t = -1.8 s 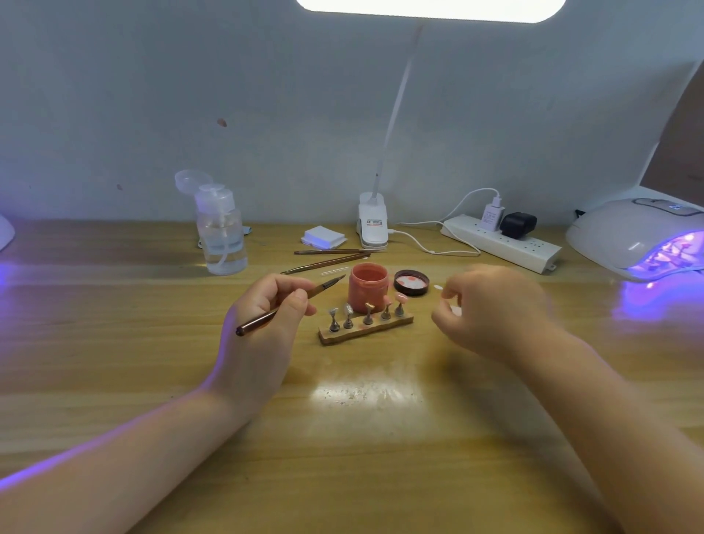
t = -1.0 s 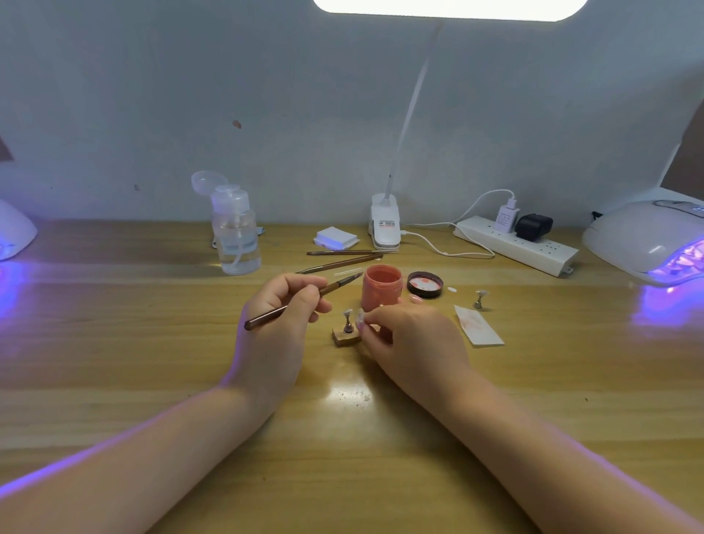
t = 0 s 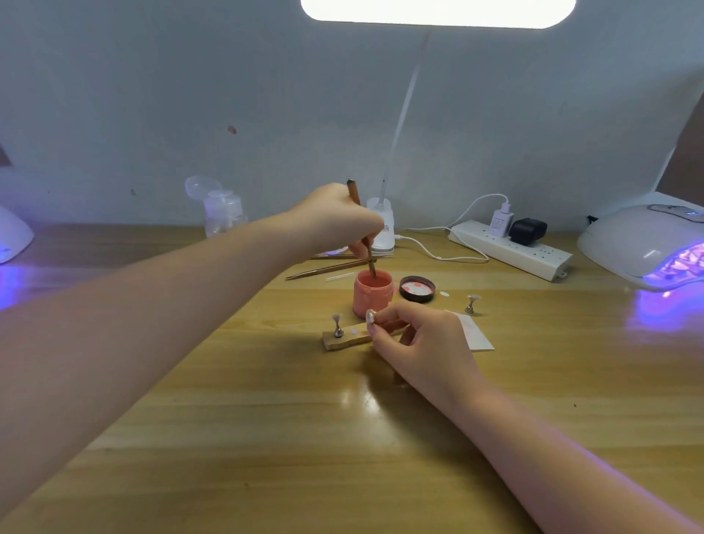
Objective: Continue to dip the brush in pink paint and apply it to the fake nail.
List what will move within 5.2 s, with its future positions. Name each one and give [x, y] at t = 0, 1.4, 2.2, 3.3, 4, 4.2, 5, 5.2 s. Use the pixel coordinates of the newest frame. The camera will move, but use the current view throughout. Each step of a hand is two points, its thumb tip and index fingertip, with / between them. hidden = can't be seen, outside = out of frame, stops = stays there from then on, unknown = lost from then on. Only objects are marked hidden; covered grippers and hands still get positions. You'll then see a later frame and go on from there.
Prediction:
brown-handled nail brush: [362, 228] [297, 256] [309, 334] [298, 332] [369, 247] [344, 239] [287, 260] [291, 266]
metal holder with fake nail: [371, 322] [371, 318] [380, 302] [387, 300] [381, 308] stops
left hand: [371, 227]/[374, 243] [285, 247]/[301, 248] [327, 321]/[346, 314] [323, 315]/[339, 316] [374, 251]/[380, 258] [346, 237]/[356, 246] [290, 257]/[304, 260] [294, 247]/[310, 250]
right hand: [370, 328]/[368, 326] [374, 323]/[370, 321] [382, 310]/[377, 298] [386, 304]/[381, 298] [380, 316]/[379, 320] [377, 316]/[376, 318] stops

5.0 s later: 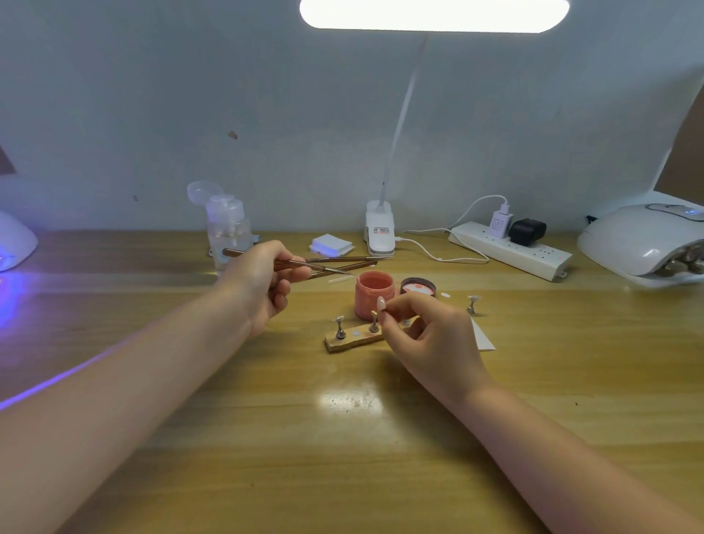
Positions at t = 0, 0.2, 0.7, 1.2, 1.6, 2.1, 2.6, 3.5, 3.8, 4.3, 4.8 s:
brown-handled nail brush: [289, 263] [293, 269] [322, 334] [312, 350] [311, 344] [305, 349] [317, 335] [315, 334] [315, 328] [299, 340] [304, 348]
left hand: [292, 260]/[306, 263] [296, 250]/[312, 252] [341, 326]/[357, 309] [334, 335]/[349, 331] [331, 328]/[348, 325] [327, 332]/[346, 332] [338, 325]/[350, 317] [339, 325]/[350, 318] [335, 320]/[347, 312] [318, 323]/[336, 322] [332, 327]/[347, 329]
right hand: [381, 316]/[378, 317] [381, 315]/[379, 314] [385, 308]/[382, 303] [388, 309]/[383, 302] [385, 310]/[381, 306] stops

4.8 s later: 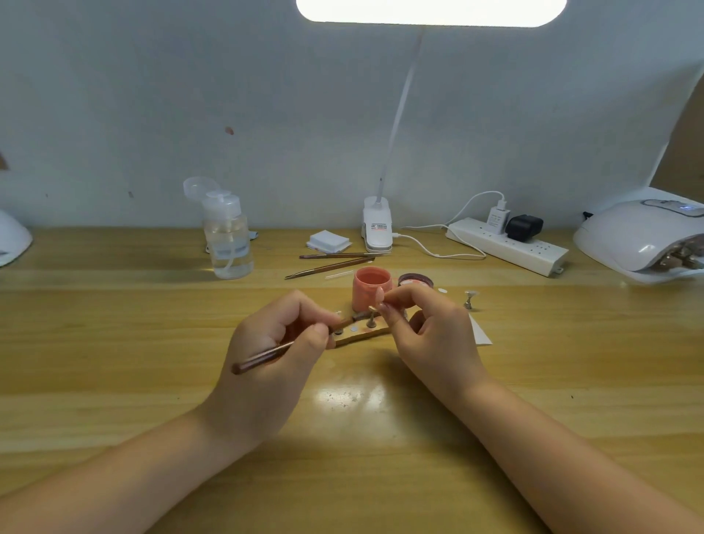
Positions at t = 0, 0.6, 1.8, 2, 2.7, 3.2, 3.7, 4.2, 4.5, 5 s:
brown-handled nail brush: [301, 342] [314, 334] [303, 327] [288, 314] [282, 306] stops
metal holder with fake nail: [381, 299] [380, 299] [383, 298] [384, 297] [349, 318] stops
metal holder with fake nail: [469, 301] [469, 301] [469, 301] [469, 301] [469, 301] [468, 298] [467, 296] [403, 275] [391, 296] [368, 323]
left hand: [330, 321]/[345, 323] [333, 322]/[348, 312] [317, 317]/[340, 314] [300, 299]/[321, 301] [286, 293]/[305, 288] stops
right hand: [380, 308]/[378, 304] [381, 307]/[378, 304] [378, 306]/[374, 301] [379, 303]/[377, 301] [347, 317]/[351, 320] [451, 288]/[464, 311] [470, 291]/[469, 296] [402, 283]/[398, 274] [389, 302]/[385, 301] [370, 326]/[365, 320]

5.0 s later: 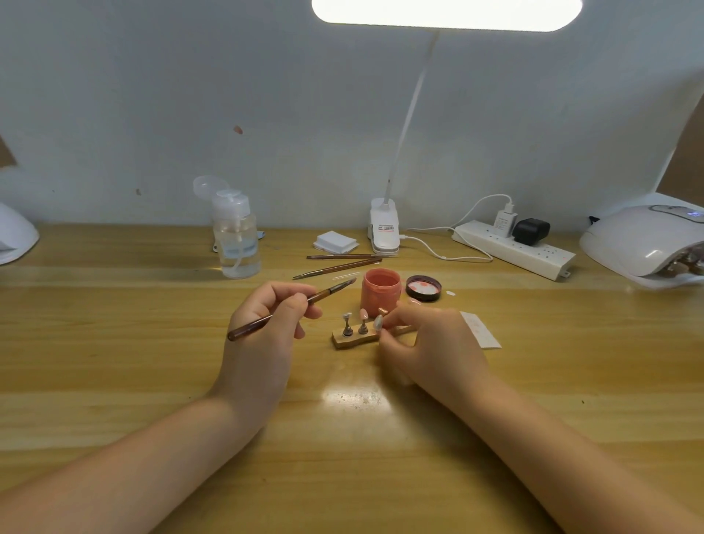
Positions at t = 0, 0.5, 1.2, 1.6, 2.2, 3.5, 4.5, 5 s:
brown-handled nail brush: [293, 308] [311, 305] [326, 317] [323, 314] [317, 300] [317, 310] [334, 342] [319, 281]
metal holder with fake nail: [380, 325] [369, 330] [355, 319] [352, 319] [365, 304] [480, 283] [401, 285] [450, 273]
metal holder with yellow putty: [383, 313] hidden hidden hidden hidden [475, 307] hidden hidden
left hand: [296, 295]/[315, 291] [325, 290]/[337, 279] [356, 324]/[360, 302] [361, 326]/[358, 303] [358, 316]/[347, 267] [345, 313]/[349, 283] [351, 325]/[369, 314] [339, 272]/[351, 279]
right hand: [380, 328]/[375, 322] [370, 329]/[364, 327] [361, 328]/[357, 323] [359, 329]/[350, 322] [367, 310]/[365, 308] [485, 287]/[480, 284] [403, 292]/[395, 277] [444, 273]/[442, 274]

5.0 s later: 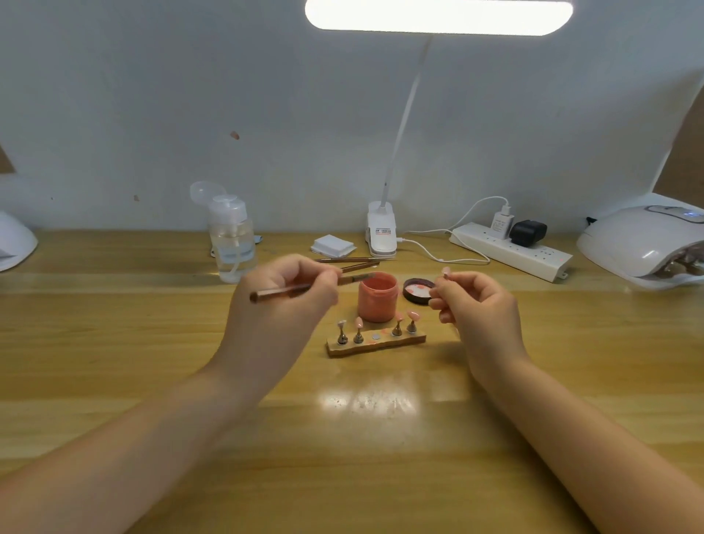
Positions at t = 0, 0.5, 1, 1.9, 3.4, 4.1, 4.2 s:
brown-handled nail brush: [313, 286] [367, 238] [329, 232] [285, 285] [320, 340] [367, 255] [354, 252]
metal holder with fake nail: [445, 276] [444, 281] [436, 286] [397, 292] [394, 297] [401, 290] [401, 291]
left hand: [334, 277]/[345, 283] [371, 240]/[364, 257] [331, 226]/[338, 241] [321, 267]/[326, 260] [355, 320]/[367, 322] [377, 261]/[377, 263] [369, 260]/[368, 264]
right hand: [439, 276]/[438, 277] [438, 284]/[439, 277] [426, 287]/[432, 281] [393, 303]/[393, 293] [392, 305]/[391, 295] [400, 298]/[401, 296] [400, 298]/[401, 297]

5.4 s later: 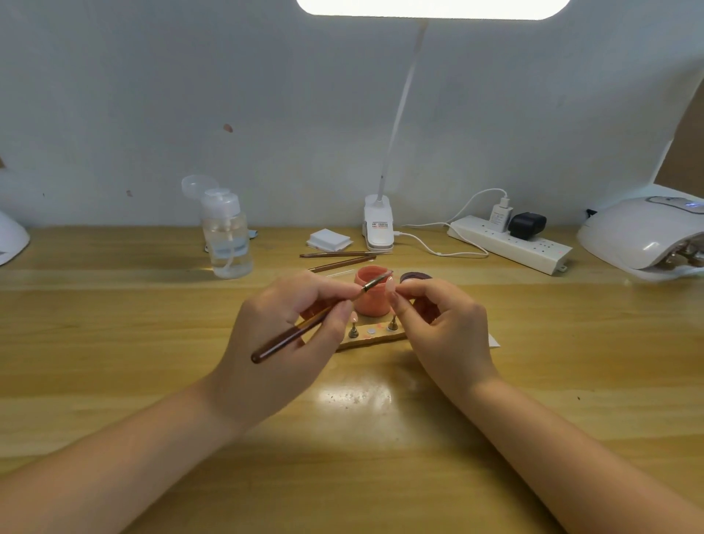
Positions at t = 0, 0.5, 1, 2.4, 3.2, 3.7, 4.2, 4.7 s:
brown-handled nail brush: [323, 315] [318, 332] [327, 246] [310, 296] [325, 319] [328, 329] [315, 318] [309, 305]
left hand: [355, 299]/[364, 286] [350, 310]/[364, 307] [345, 241]/[353, 257] [341, 283]/[353, 276] [360, 300]/[371, 291] [355, 314]/[374, 308] [348, 301]/[360, 299] [333, 293]/[349, 286]

